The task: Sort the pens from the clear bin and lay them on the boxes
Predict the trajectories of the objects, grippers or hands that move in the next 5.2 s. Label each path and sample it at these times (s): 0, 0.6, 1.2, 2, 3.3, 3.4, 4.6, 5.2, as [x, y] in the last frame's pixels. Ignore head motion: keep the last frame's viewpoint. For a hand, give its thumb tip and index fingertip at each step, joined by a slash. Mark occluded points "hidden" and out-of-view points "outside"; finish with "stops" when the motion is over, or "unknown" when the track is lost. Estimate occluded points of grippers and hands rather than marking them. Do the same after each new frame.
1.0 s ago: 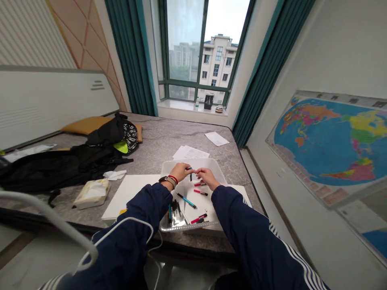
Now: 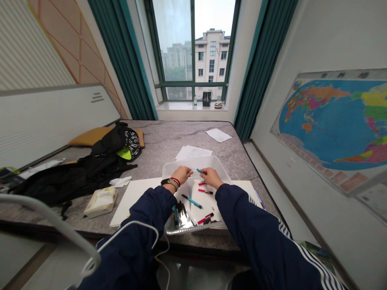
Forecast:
teal and black pen: [200, 172] [196, 178] [196, 174] [195, 179] [197, 179] stops
left hand: [193, 172]/[191, 177] [192, 181]/[196, 172] [188, 177]/[200, 164] [189, 176]/[201, 174] [193, 179]/[194, 180] stops
right hand: [201, 175]/[198, 173] [198, 182]/[195, 180] [198, 177]/[197, 176] [198, 179]/[197, 184] [199, 181]/[199, 181] [199, 183]/[199, 182] [199, 186]/[200, 185] [199, 186]/[201, 186]

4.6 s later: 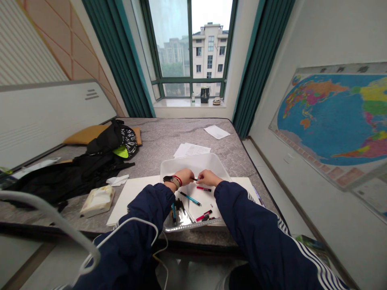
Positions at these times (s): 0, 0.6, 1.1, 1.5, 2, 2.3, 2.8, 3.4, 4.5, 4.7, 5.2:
teal and black pen: [196, 179] [197, 179] [196, 178] [205, 188] [211, 208] [208, 218] hidden hidden hidden hidden hidden
right hand: [197, 183]/[198, 183] [197, 184]/[200, 183] [197, 183]/[199, 182] [198, 188]/[199, 186] [206, 216]/[206, 205] [205, 230]/[205, 219] [197, 220]/[195, 213] [204, 210]/[200, 209] [195, 210]/[193, 213] [195, 213]/[193, 208] [193, 204]/[193, 200]

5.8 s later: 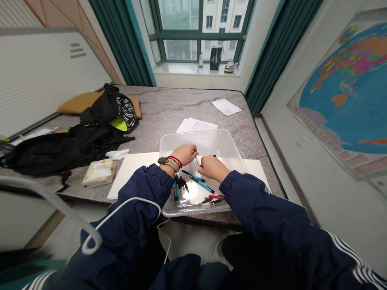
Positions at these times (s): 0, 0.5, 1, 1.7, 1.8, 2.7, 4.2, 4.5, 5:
clear pen with black tip: [197, 160] [199, 154] [199, 157] [198, 158] [198, 157] [198, 156] [201, 150] [202, 151] hidden
left hand: [199, 153]/[196, 155] [202, 151]/[203, 147] [203, 154]/[203, 150] [202, 152]/[202, 149] [202, 152]/[201, 149] [202, 153]/[204, 140] [201, 155]/[202, 148] [202, 155]/[203, 149] [196, 156]/[197, 154]
right hand: [202, 168]/[203, 165] [203, 202]/[201, 205] unknown

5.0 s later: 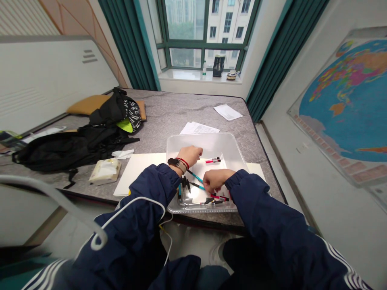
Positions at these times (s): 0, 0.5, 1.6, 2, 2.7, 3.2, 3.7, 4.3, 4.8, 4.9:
clear pen with black tip: hidden hidden hidden hidden [200, 158] [208, 151] stops
left hand: [199, 157]/[200, 156] [200, 159]/[201, 157] [199, 159]/[200, 157] [199, 158]/[199, 156] [203, 154]/[203, 152] [206, 151]/[207, 149] [206, 152]/[207, 147] stops
right hand: [209, 193]/[209, 192] [213, 202]/[211, 199] unknown

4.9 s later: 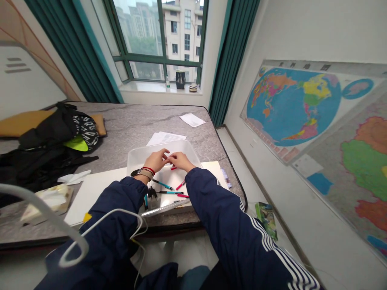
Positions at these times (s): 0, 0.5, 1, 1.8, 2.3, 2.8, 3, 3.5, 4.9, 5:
clear pen with black tip: [169, 155] [169, 156] [170, 157] [168, 159] [164, 155] [165, 161] [163, 157] [157, 149] [161, 151] [161, 151]
left hand: [171, 159]/[170, 153] [171, 159]/[170, 155] [170, 159]/[169, 158] [169, 159]/[168, 158] [167, 155]/[168, 152] [168, 157]/[168, 155] [163, 152]/[163, 146] [159, 151]/[159, 145] [163, 151]/[166, 153] [164, 152]/[166, 153]
right hand: [170, 158]/[168, 161] [169, 158]/[168, 160] [169, 157]/[170, 159] [168, 159]/[170, 162] [174, 183]/[175, 179] [172, 184]/[173, 181] [174, 189]/[176, 184] [174, 192]/[176, 187] [167, 174]/[166, 173] [169, 166]/[168, 165]

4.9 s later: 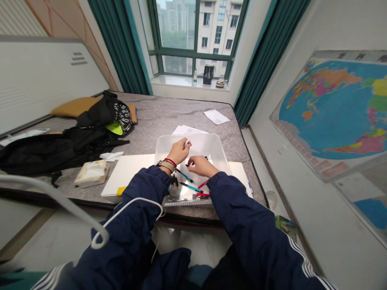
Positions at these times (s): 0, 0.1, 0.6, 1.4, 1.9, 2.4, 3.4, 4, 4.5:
clear pen with black tip: [187, 143] [187, 143] [192, 146] [189, 151] [190, 153] [191, 148] [188, 148] stops
black pen: hidden hidden hidden hidden [192, 167] [200, 173] [181, 173] [197, 154] [201, 149]
left hand: [190, 144]/[191, 146] [190, 145]/[192, 146] [196, 147]/[195, 149] [193, 152]/[193, 152] [193, 155]/[192, 156] [192, 149]/[196, 149] [188, 149]/[192, 149] [189, 150]/[191, 148] [185, 151]/[187, 149]
right hand: [190, 168]/[189, 166] [193, 160]/[192, 158] [194, 151]/[196, 146] [178, 184]/[174, 178] [178, 185]/[176, 179] [176, 180]/[178, 177] [182, 177]/[181, 176] [196, 149]/[196, 147] [200, 150]/[197, 149]

